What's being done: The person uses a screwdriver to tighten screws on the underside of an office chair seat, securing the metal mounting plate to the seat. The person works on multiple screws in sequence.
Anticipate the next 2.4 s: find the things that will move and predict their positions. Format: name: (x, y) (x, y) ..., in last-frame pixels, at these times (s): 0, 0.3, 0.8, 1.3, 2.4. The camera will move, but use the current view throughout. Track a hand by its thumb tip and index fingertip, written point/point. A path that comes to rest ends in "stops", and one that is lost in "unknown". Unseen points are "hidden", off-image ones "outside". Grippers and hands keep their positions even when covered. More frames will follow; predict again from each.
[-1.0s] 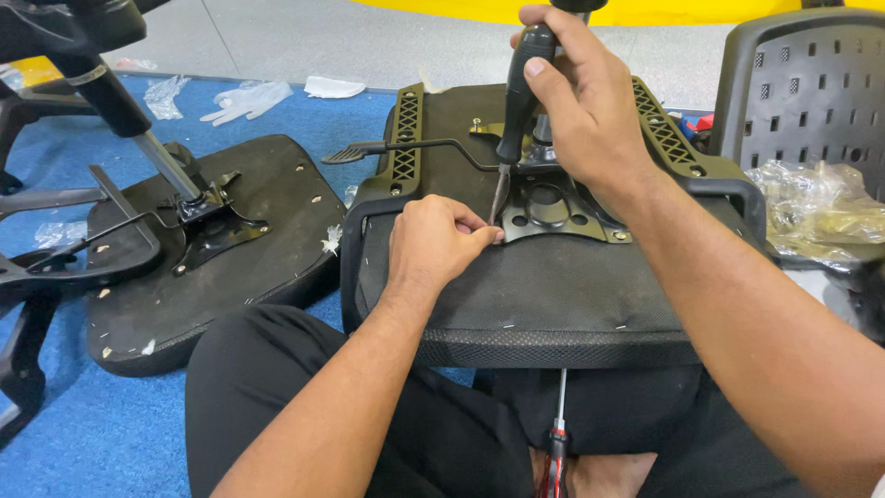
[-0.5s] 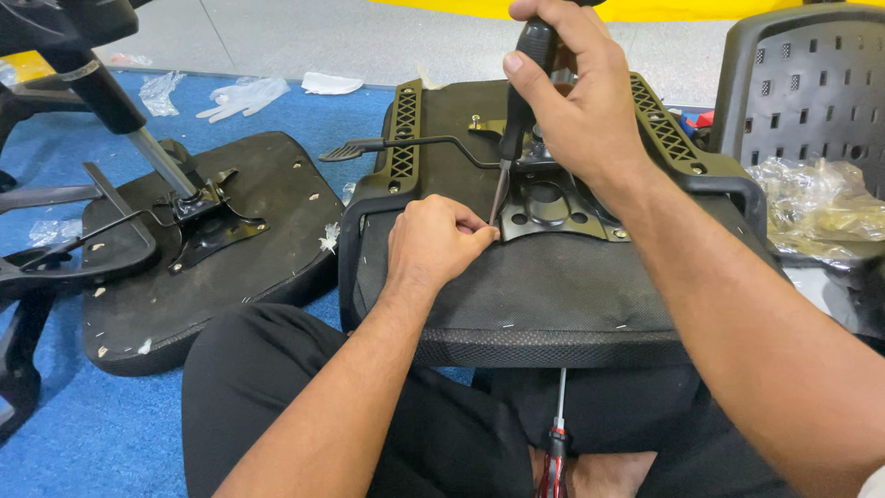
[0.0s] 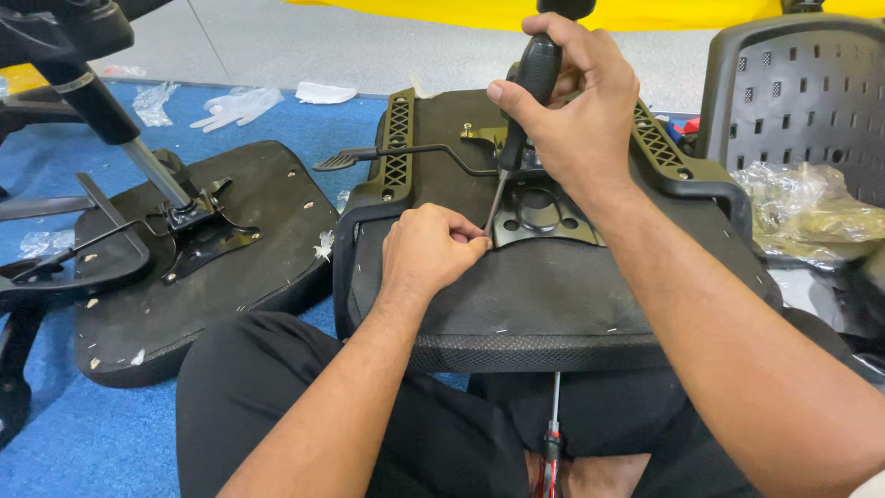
right hand: (492, 91)/(526, 30) (506, 107)/(506, 19) (519, 114)/(535, 23) (508, 114)/(541, 28) (510, 89)/(549, 32)

